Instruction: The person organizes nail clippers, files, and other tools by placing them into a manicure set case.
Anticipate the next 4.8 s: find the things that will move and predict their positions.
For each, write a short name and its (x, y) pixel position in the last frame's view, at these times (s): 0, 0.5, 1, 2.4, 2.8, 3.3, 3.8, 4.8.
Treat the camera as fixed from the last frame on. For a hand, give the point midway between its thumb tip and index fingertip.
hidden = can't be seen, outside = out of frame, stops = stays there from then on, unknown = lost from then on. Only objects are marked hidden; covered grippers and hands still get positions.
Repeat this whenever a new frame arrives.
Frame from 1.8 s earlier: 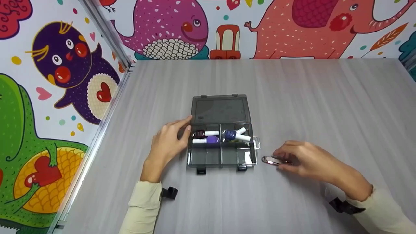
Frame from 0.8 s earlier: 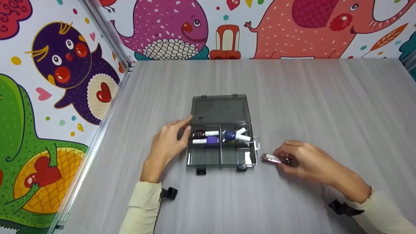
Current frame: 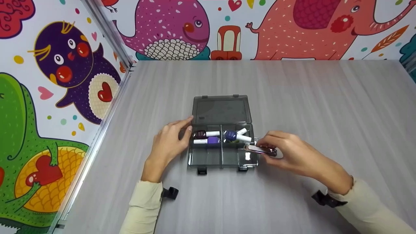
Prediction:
silver nail clipper: (261, 150) (234, 149) (216, 152) (206, 157) stops
right hand: (261, 155) (233, 154) (215, 157) (207, 156) (218, 153) (246, 147) (269, 150) (309, 170)

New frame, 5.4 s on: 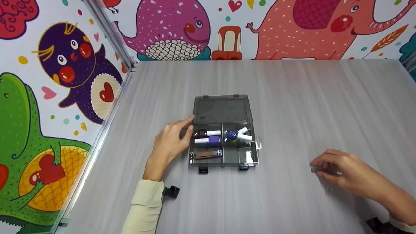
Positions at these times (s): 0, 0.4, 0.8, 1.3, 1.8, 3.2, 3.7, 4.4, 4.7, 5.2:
clear false nail tip: (315, 169) (314, 168) (305, 166) (288, 159) (272, 156) (235, 159) stops
right hand: (315, 174) (314, 175) (309, 173) (291, 165) (274, 161) (254, 156) (275, 157) (305, 163) (313, 170) (322, 189)

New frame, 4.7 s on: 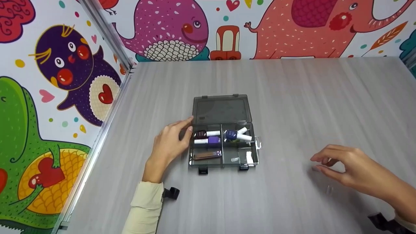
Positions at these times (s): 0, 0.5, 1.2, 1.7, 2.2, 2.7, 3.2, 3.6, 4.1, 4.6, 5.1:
clear false nail tip: (330, 189) (328, 189) (325, 188) (320, 184) (303, 172) (282, 161) (259, 153) (250, 153) (242, 155) stops
right hand: (314, 170) (323, 189) (325, 195) (321, 189) (306, 178) (284, 166) (260, 157) (253, 157) (261, 159) (294, 169) (314, 176)

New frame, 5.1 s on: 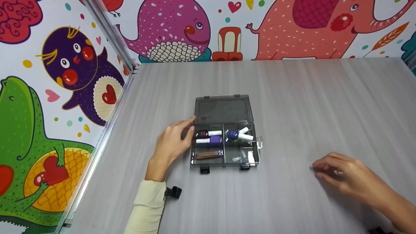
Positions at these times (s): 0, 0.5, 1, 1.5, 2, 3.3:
flat metal nail file: (332, 171) (330, 171) (328, 172) (327, 171) (319, 168) (255, 150)
right hand: (316, 176) (324, 176) (323, 177) (322, 176) (314, 173) (254, 154)

